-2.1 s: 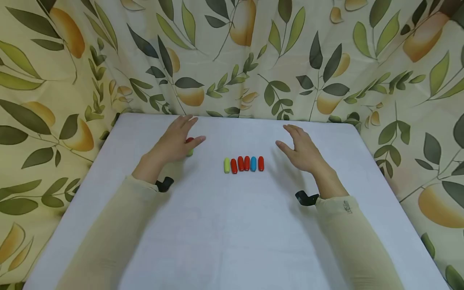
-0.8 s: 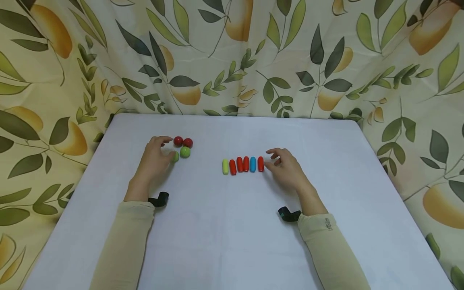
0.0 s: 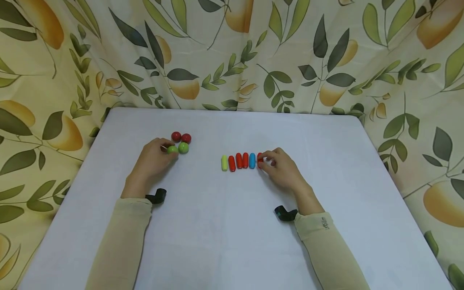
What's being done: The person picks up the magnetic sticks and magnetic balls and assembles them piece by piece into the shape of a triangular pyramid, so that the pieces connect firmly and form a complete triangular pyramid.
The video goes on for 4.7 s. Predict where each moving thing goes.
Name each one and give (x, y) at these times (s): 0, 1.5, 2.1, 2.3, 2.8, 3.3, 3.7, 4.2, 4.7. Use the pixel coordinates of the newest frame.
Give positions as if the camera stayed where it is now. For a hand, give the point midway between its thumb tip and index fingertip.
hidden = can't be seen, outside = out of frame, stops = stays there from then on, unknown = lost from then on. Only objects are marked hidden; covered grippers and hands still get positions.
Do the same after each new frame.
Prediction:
green magnetic ball: (173, 151) (192, 148) (209, 156) (213, 159) (222, 164) (225, 167) stops
red magnetic stick: (260, 160) (267, 157) (260, 157) (257, 159) (250, 164) (246, 167) stops
left hand: (184, 149) (203, 148) (219, 155) (225, 158) (232, 163) (236, 166) (237, 168) stops
right hand: (268, 161) (274, 156) (266, 157) (263, 159) (257, 165) (253, 168) stops

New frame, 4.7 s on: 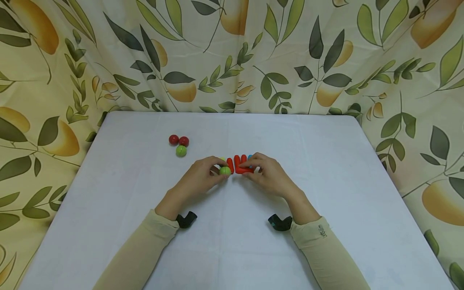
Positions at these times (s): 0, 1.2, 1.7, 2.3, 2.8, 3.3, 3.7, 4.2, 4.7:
green magnetic ball: (225, 172) (219, 167) (218, 166) (217, 165) (217, 165) (219, 165) (220, 166) (222, 167) (225, 168)
red magnetic stick: (244, 170) (233, 167) (231, 166) (230, 162) (229, 158) stops
blue magnetic stick: (250, 159) (250, 159) (255, 164) (258, 161) (256, 159) (252, 161) (249, 164) (244, 169) (244, 171)
left hand: (236, 171) (230, 168) (228, 166) (229, 165) (229, 165) (231, 164) (232, 166) (233, 166) (237, 167)
right hand: (249, 173) (256, 167) (261, 169) (267, 161) (264, 161) (259, 162) (256, 165) (251, 172) (250, 173)

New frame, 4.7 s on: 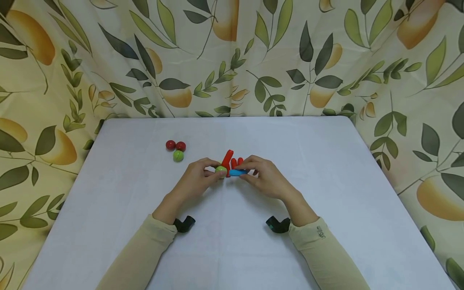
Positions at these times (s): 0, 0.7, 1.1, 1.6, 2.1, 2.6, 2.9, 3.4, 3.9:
green magnetic ball: (221, 171) (222, 173) (223, 174) (224, 173) (224, 172) (224, 171) (225, 172) (228, 179) (230, 181)
red magnetic stick: (228, 158) (229, 160) (230, 161) (231, 161) (231, 160) (231, 158) (230, 159) (225, 166) (225, 167)
right hand: (246, 175) (246, 176) (246, 177) (247, 178) (247, 179) (247, 178) (248, 176) (250, 171) (248, 159)

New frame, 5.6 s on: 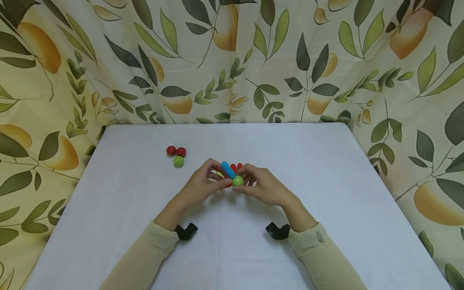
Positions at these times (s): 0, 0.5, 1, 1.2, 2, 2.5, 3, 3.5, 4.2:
green magnetic ball: (238, 181) (245, 175) (249, 173) (250, 172) (251, 173) (252, 172) (254, 169) (253, 167) (251, 166)
red magnetic stick: (226, 184) (229, 178) (234, 176) (235, 176) (236, 176) (237, 176) (240, 173) (239, 169) (237, 167)
blue magnetic stick: (228, 169) (237, 163) (241, 161) (241, 161) (242, 160) (242, 160) (245, 156) (246, 154) (244, 152)
green magnetic ball: (178, 161) (178, 161) (178, 161) (178, 161) (180, 161) (180, 164) (183, 163) (193, 160) (205, 161)
left hand: (235, 176) (217, 163) (195, 158) (190, 160) (191, 162) (189, 164) (195, 162) (204, 159) (214, 162)
right hand: (243, 184) (251, 178) (254, 176) (255, 175) (257, 175) (257, 175) (259, 172) (258, 168) (257, 167)

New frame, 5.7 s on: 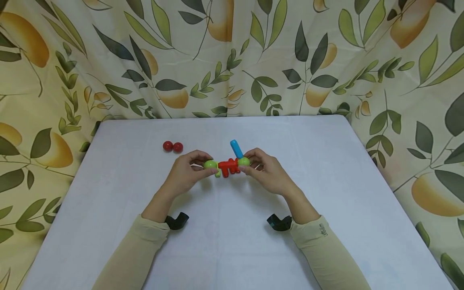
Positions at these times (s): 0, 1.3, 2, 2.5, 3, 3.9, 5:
green magnetic ball: (244, 164) (249, 188) (248, 196) (248, 201) stops
red magnetic stick: (228, 164) (235, 188) (234, 195) stops
blue magnetic stick: (236, 149) (243, 175) (243, 183) (243, 187) stops
green magnetic ball: (211, 166) (221, 187) (220, 193) stops
red magnetic stick: (237, 168) (237, 168) (237, 168) (237, 168) (239, 163) (247, 164) (231, 176)
left hand: (223, 166) (232, 188) (232, 194) stops
right hand: (249, 164) (257, 190) (257, 198) (253, 174) (246, 169) (259, 166) (242, 174)

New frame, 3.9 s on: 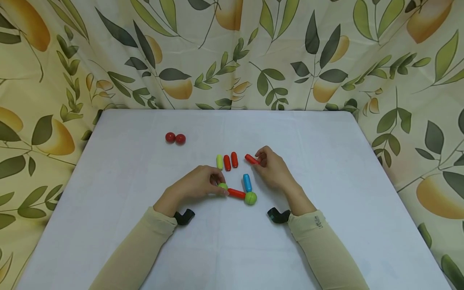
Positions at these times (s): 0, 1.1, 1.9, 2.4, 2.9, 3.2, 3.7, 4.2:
red magnetic stick: (252, 160) (235, 171) (232, 179) stops
right hand: (263, 161) (246, 169) (242, 176) (243, 175) (244, 174) (245, 174) (246, 172) (244, 164)

